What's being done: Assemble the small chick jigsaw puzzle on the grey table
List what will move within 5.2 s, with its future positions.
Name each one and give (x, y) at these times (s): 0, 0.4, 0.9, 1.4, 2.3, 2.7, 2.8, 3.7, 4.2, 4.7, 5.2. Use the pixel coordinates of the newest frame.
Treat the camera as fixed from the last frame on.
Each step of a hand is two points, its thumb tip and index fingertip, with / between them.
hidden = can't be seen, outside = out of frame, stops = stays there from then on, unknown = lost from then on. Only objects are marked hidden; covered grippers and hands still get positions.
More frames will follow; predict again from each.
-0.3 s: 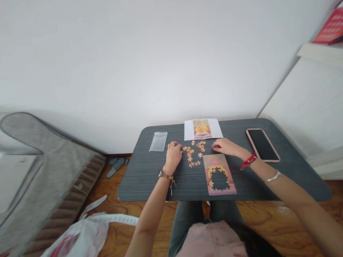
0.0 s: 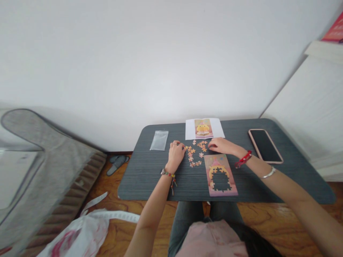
yellow jigsaw piece: (186, 148) (185, 149) (202, 147) (209, 149) (212, 149) (217, 161) (218, 163) (218, 168) stops
left hand: (184, 150)/(184, 148) (184, 151)/(183, 151) (200, 148)/(200, 150) (207, 150)/(207, 152) (209, 152)/(210, 147) (213, 162)/(212, 159) (216, 164)/(215, 162) (218, 170)/(217, 171) (217, 169)/(217, 171) (216, 174)/(218, 170) (215, 174)/(218, 171)
right hand: (210, 149)/(209, 150) (210, 151)/(209, 153) (205, 149)/(204, 149) (211, 151)/(211, 153) (216, 153)/(214, 153) (220, 162)/(219, 164) (221, 165)/(221, 167) (222, 172)/(220, 172) (224, 172)/(221, 172) (224, 174)/(221, 173) (225, 176)/(218, 173)

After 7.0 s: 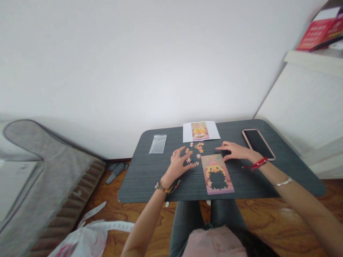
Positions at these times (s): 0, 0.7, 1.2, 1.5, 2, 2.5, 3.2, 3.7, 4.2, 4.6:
left hand: (192, 165)/(191, 152) (206, 175)/(205, 158) (206, 174)/(205, 158) (206, 174)/(205, 158) (208, 181)/(204, 157) (209, 183)/(205, 161) (209, 183)/(205, 161) (181, 163)/(181, 159) (186, 155)/(186, 153) (182, 154)/(184, 152)
right hand: (223, 160)/(216, 150) (226, 169)/(219, 154) (226, 169)/(218, 153) (227, 174)/(219, 156) (229, 181)/(220, 156) (229, 182)/(220, 157) (229, 182)/(219, 157) (229, 156)/(230, 158) (223, 146)/(222, 148) (220, 143)/(219, 146)

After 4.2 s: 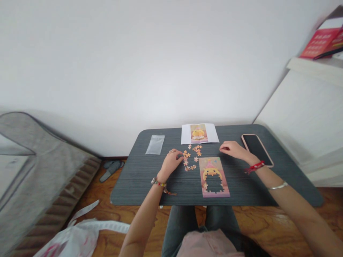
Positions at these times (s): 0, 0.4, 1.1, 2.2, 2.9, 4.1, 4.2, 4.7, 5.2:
orange-yellow jigsaw piece: (185, 152) (185, 152) (185, 152) (207, 173) (210, 179) (210, 175) stops
left hand: (183, 158)/(184, 156) (179, 157)/(181, 155) (184, 154)/(182, 154) (205, 173)/(205, 175) (205, 180)/(207, 181) (206, 176)/(206, 175) stops
right hand: (221, 150)/(221, 153) (219, 147)/(218, 150) (212, 151)/(209, 151) (211, 174)/(208, 175) (215, 181)/(212, 181) (214, 176)/(213, 177) (214, 175)/(214, 176) (213, 175)/(214, 177) (215, 177)/(215, 179)

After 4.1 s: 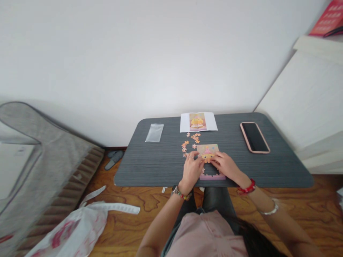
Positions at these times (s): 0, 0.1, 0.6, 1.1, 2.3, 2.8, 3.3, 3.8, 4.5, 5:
orange-yellow jigsaw piece: (207, 161) (207, 161) (207, 160) (208, 160) (205, 162) (204, 162) (204, 162) (205, 162) (204, 162) (217, 163)

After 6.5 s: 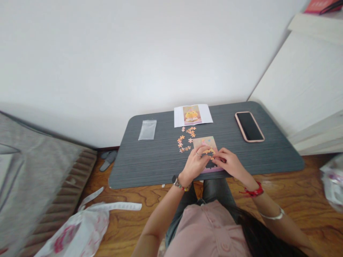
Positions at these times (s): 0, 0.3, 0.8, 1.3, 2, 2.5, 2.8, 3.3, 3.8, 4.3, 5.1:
orange-yellow jigsaw piece: (212, 158) (212, 155) (212, 155) (212, 153) (212, 155) (189, 157) (187, 159) stops
yellow jigsaw piece: (182, 137) (182, 137) (182, 137) (182, 137) (182, 137) (182, 137) (182, 137) (184, 137) (205, 148) (204, 151) (203, 155)
left hand: (209, 158)/(211, 160) (207, 154)/(208, 153) (208, 155)/(211, 153) (211, 155)/(213, 153) (210, 156)/(214, 151) (176, 153)/(178, 150) (175, 141)/(177, 139) (183, 137)/(183, 138) (202, 147)/(202, 150) (201, 151)/(201, 153) (198, 157)/(200, 156)
right hand: (213, 160)/(212, 160) (213, 157)/(214, 156) (212, 158)/(215, 156) (213, 156)/(214, 157) (213, 157)/(213, 156) (190, 160)/(191, 158) (191, 160)/(192, 159) (222, 155)/(220, 157) (208, 151)/(206, 149) (208, 154)/(205, 152) (205, 156)/(204, 156)

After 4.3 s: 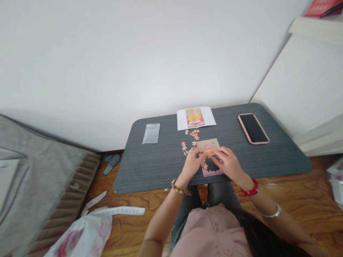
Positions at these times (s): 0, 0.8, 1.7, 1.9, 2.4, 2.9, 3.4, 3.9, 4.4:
left hand: (205, 154)/(206, 156) (202, 160)/(204, 159) (204, 162)/(206, 158) (204, 162)/(207, 158) (203, 158)/(205, 157) (191, 139)/(194, 137) (193, 138)/(196, 137) (190, 137)/(196, 134) (183, 136)/(186, 133)
right hand: (212, 157)/(210, 154) (209, 159)/(208, 158) (211, 161)/(209, 160) (212, 161)/(209, 161) (213, 158)/(209, 157) (226, 142)/(223, 143) (231, 149)/(227, 150) (230, 149)/(226, 151) (221, 138)/(219, 140)

